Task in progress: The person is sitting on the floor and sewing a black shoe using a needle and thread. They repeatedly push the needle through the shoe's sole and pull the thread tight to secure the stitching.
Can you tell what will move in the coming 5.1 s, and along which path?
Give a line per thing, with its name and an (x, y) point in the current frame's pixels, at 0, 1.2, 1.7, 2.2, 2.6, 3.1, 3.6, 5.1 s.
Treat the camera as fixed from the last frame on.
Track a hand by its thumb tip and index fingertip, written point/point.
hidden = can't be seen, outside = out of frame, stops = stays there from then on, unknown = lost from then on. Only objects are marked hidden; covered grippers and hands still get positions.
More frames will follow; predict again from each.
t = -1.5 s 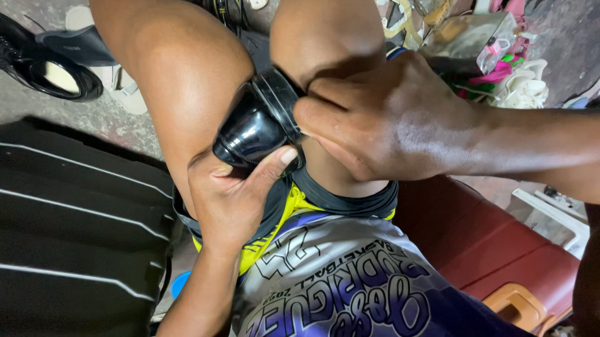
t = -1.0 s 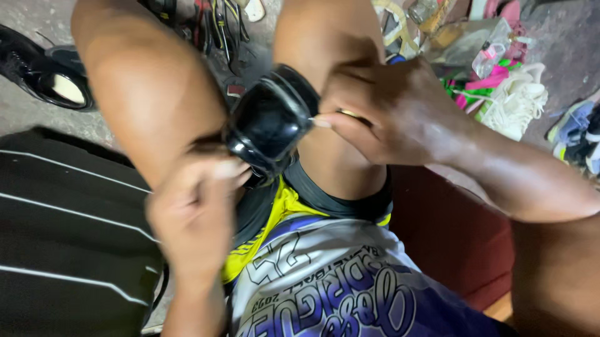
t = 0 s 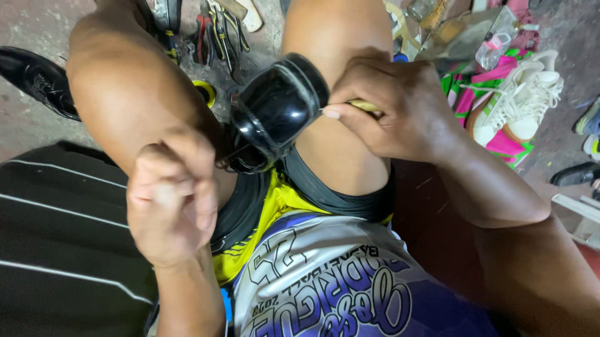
black leather shoe: (275, 110) (255, 121) (254, 121) (251, 121) (247, 128) (247, 114) stops
sewing awl: (356, 106) (307, 122) (305, 126) (309, 115) (354, 96) (362, 109) hidden (318, 147)
black thread: hidden hidden hidden hidden (313, 117) (320, 121) (312, 121) (316, 162)
left hand: (196, 168)/(194, 166) (256, 145)/(254, 159) (247, 148)/(249, 156) (248, 147)/(249, 161) (241, 153)/(253, 157) (319, 144)/(299, 132) (260, 144)/(252, 137) (318, 158)/(250, 86)
right hand: (328, 112)/(343, 106) (317, 130)/(325, 120) (328, 133)/(331, 120) (305, 124)/(347, 105) (328, 111)/(376, 91) (330, 131)/(381, 108) (317, 192)/(334, 142) (350, 131)/(340, 113)

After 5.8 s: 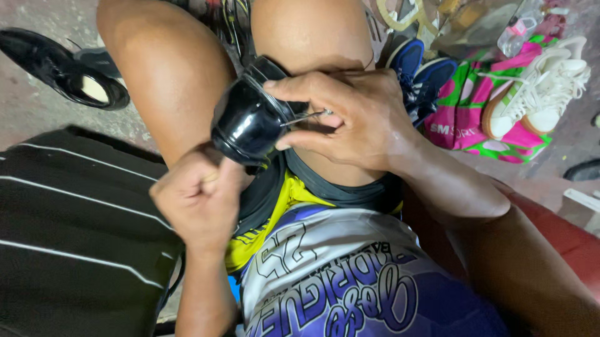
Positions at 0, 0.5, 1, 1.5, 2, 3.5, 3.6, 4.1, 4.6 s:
sewing awl: (317, 114) (315, 108) (353, 118) (347, 112) (269, 138) (304, 115) (304, 117) (301, 120) (286, 126)
black thread: (208, 180) (180, 152) (316, 97) (304, 122) (331, 65) (354, 69) stops
left hand: (234, 153)/(210, 190) (125, 146)/(122, 165) (231, 138)/(214, 159) (205, 159)/(197, 155) (238, 151)/(218, 175) (267, 136)/(263, 112) (268, 139)/(262, 115) (272, 143)/(268, 133) (265, 148)/(264, 142)
right hand: (283, 144)/(272, 84) (274, 136)/(270, 83) (342, 154)/(325, 58) (316, 125)/(333, 118) (252, 139)/(275, 137) (340, 125)/(315, 106) (342, 130)/(313, 108) (345, 124)/(317, 109) (321, 123)/(309, 115)

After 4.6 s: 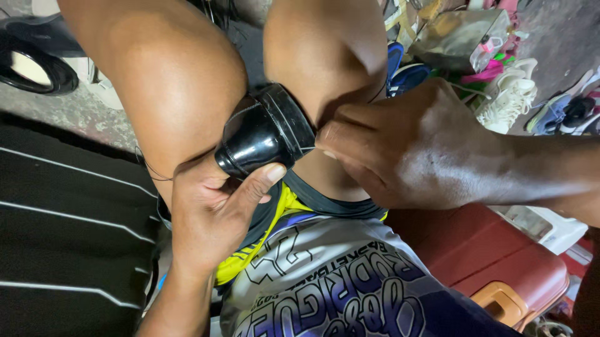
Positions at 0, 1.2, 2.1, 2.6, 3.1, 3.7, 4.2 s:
black leather shoe: (264, 133) (294, 127) (283, 134) (279, 138) (276, 137) (265, 153) (307, 170)
sewing awl: (309, 148) (384, 128) (338, 148) (337, 154) (335, 151) (383, 120) (400, 138)
black thread: (150, 170) (197, 183) (154, 166) (158, 160) (157, 158) (344, 132) (346, 149)
left hand: (280, 167)/(277, 160) (174, 181)/(148, 172) (263, 154)/(266, 172) (267, 163)/(267, 177) (257, 170)/(257, 186) (239, 177)/(247, 175) (339, 166)/(336, 167)
right hand: (348, 147)/(337, 139) (353, 129)/(369, 128) (347, 153)/(359, 144) (347, 159)/(362, 152) (351, 160)/(365, 143) (372, 133)/(424, 107) (366, 159)/(422, 136)

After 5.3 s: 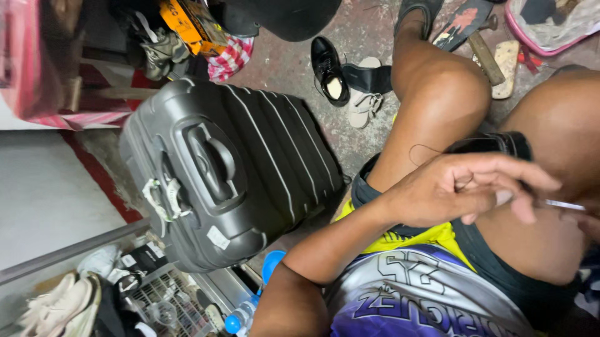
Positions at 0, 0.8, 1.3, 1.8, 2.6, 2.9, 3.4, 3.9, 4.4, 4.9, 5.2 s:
black leather shoe: (492, 147) (492, 147) (492, 147) (492, 147) (451, 138) (450, 142) (444, 144) (444, 144) (447, 140) (447, 137) (454, 130)
sewing awl: (562, 204) (500, 178) (543, 190) outside (508, 171) (499, 172) (526, 203) (541, 191) (470, 162) (565, 192) (538, 181)
black thread: (422, 150) (486, 223) (451, 211) (500, 192) (364, 138) (542, 163) (491, 165) (472, 182) (543, 157) (493, 182) (486, 185)
left hand: (491, 203)/(535, 182) (516, 233)/(531, 127) (508, 227)/(511, 115) (412, 164)/(418, 127) (365, 137)/(361, 120) (408, 150)/(386, 160) (403, 149)/(371, 163) (390, 158)/(388, 154) (407, 164)/(383, 171) (454, 152)/(454, 146) (460, 139)/(467, 130)
right hand: (507, 238)/(505, 227) (518, 189)/(539, 185) outside (569, 220)/(595, 168) (453, 182)/(498, 136) (449, 186)/(501, 130) (480, 230)/(546, 143) (494, 182)/(514, 182) (454, 146)/(476, 161) outside/(573, 162) outside

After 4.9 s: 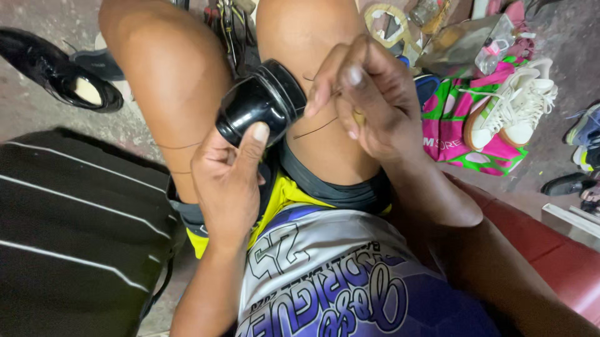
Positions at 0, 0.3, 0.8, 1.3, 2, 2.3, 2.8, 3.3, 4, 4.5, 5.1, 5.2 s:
black leather shoe: (260, 105) (258, 97) (256, 102) (261, 103) (262, 112) (261, 115) (260, 110) (277, 108) (276, 112) (281, 123) (274, 122) (276, 124)
sewing awl: (358, 118) (337, 116) (307, 114) (307, 110) (302, 125) (299, 128) (314, 113) (349, 100) (353, 106) (325, 130) stops
black thread: (317, 128) (313, 136) (313, 136) (313, 136) (313, 136) (313, 136) (313, 136) (313, 136) (173, 153) (171, 145) stops
left hand: (262, 126)/(264, 116) (254, 115)/(256, 100) (262, 123)/(259, 104) (278, 133)/(267, 108) (291, 145)/(271, 116) (288, 147)/(267, 114) (290, 141)/(269, 115) (144, 170)/(135, 169) (231, 143)/(247, 144) (266, 145)/(272, 148) (263, 144)/(263, 162) (264, 144)/(265, 161)
right hand: (357, 64)/(349, 85) (429, 73)/(405, 70) (338, 122)/(320, 103) (342, 118)/(322, 101) (340, 126)/(319, 118) (337, 123)/(325, 122) (309, 118)/(315, 103) (321, 108)/(335, 103) (328, 112)/(337, 111) (337, 134)/(341, 129) (333, 131)/(343, 126) (332, 133)/(342, 125)

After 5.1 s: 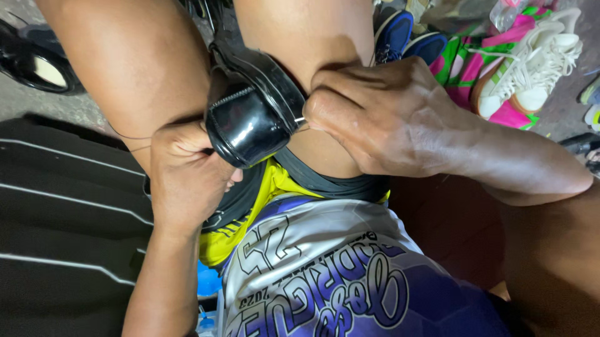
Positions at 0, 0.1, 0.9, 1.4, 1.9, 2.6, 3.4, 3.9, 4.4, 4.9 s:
black leather shoe: (253, 110) (256, 114) (249, 112) (248, 113) (247, 109) (247, 109) (247, 109) (247, 109) (229, 116) (227, 114)
sewing awl: (300, 119) (304, 121) (296, 120) (309, 109) (372, 103) (310, 139) (315, 142) (317, 144) (299, 126) (307, 114)
black thread: (136, 139) (140, 142) (130, 139) (130, 145) (310, 123) (276, 142) (301, 162) (309, 168) (174, 175) (166, 148)
left hand: (244, 136)/(245, 157) (244, 136)/(247, 155) (240, 141)/(244, 154) (236, 142)/(240, 157) (169, 166)/(157, 146) (253, 140)/(234, 133) (326, 170)/(240, 78) (325, 166)/(239, 94) (190, 170)/(173, 204) (123, 164)/(105, 154)
right hand: (319, 121)/(330, 116) (318, 124)/(328, 114) (327, 125)/(316, 117) (306, 127)/(351, 94) (342, 130)/(390, 96) (299, 159)/(297, 115) (437, 24)/(440, 23) (354, 127)/(343, 106) (272, 164)/(268, 92) (263, 149)/(256, 76)

